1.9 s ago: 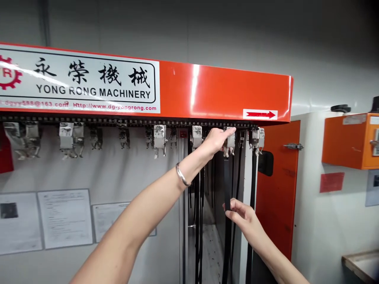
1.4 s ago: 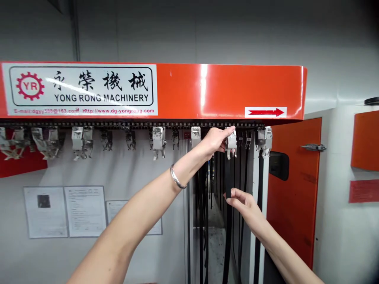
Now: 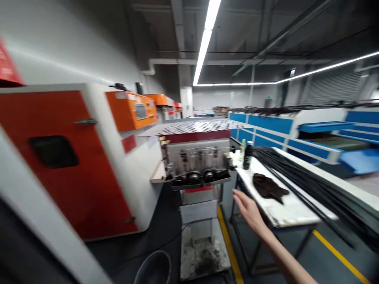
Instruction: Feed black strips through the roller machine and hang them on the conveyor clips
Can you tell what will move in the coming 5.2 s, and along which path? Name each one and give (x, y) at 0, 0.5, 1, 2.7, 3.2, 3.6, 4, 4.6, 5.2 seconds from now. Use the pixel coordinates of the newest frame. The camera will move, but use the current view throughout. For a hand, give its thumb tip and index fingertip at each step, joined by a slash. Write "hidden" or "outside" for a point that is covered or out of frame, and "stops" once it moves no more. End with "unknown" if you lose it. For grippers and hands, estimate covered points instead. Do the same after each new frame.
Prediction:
long black strip: hidden hidden (309, 188) (198, 159) (196, 160) (195, 116) (192, 123) (197, 128) (199, 140)
right hand: (234, 198)/(231, 192) (287, 191)/(284, 188) (294, 177)/(302, 183) (212, 93)/(207, 102) (194, 175)/(195, 179) (193, 134)/(197, 137) (191, 139)/(196, 141) (198, 144)/(202, 147) (211, 189)/(216, 195)

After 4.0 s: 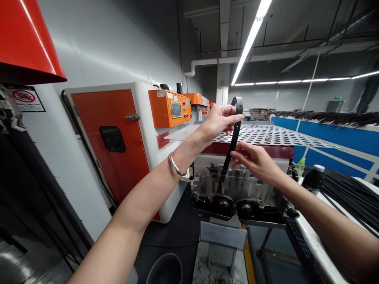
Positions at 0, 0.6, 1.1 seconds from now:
long black strip: (236, 130) (242, 137) (241, 156)
left hand: (246, 116)/(242, 120) (249, 130)/(244, 133) (240, 161)/(237, 163)
right hand: (232, 154)/(238, 158) (240, 162)/(244, 167) (250, 236)/(258, 249)

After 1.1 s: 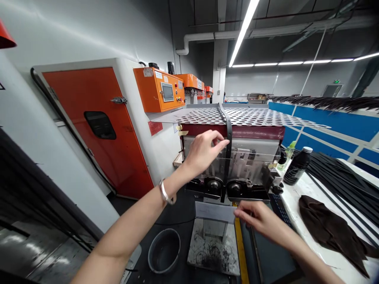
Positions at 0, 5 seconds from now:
long black strip: (229, 138) outside
right hand: (235, 212)/(241, 223) outside

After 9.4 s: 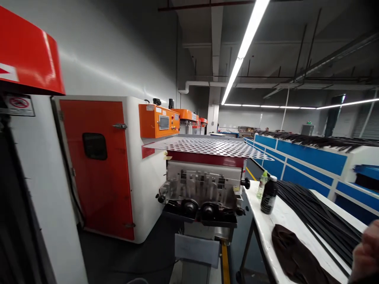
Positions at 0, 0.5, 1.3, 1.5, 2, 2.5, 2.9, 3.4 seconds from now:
long black strip: (252, 222) (197, 189) (200, 140) (201, 133) (197, 136) (198, 147) (202, 149) (200, 163)

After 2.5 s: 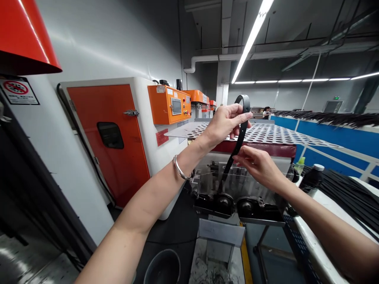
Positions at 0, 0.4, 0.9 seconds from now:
long black strip: (243, 130) (245, 133) (241, 152)
left hand: (253, 115)/(251, 120) (254, 124)/(247, 130) (240, 154)/(234, 160)
right hand: (235, 157)/(241, 163) (240, 164)/(246, 169) (247, 233)/(256, 247)

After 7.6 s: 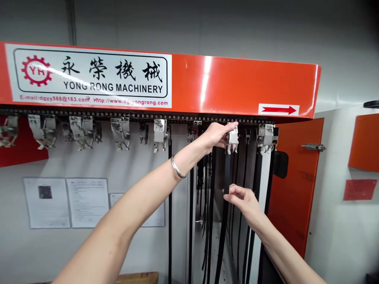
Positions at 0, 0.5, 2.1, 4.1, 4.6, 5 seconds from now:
left hand: (241, 122)/(238, 137) (236, 152)/(230, 153) unknown

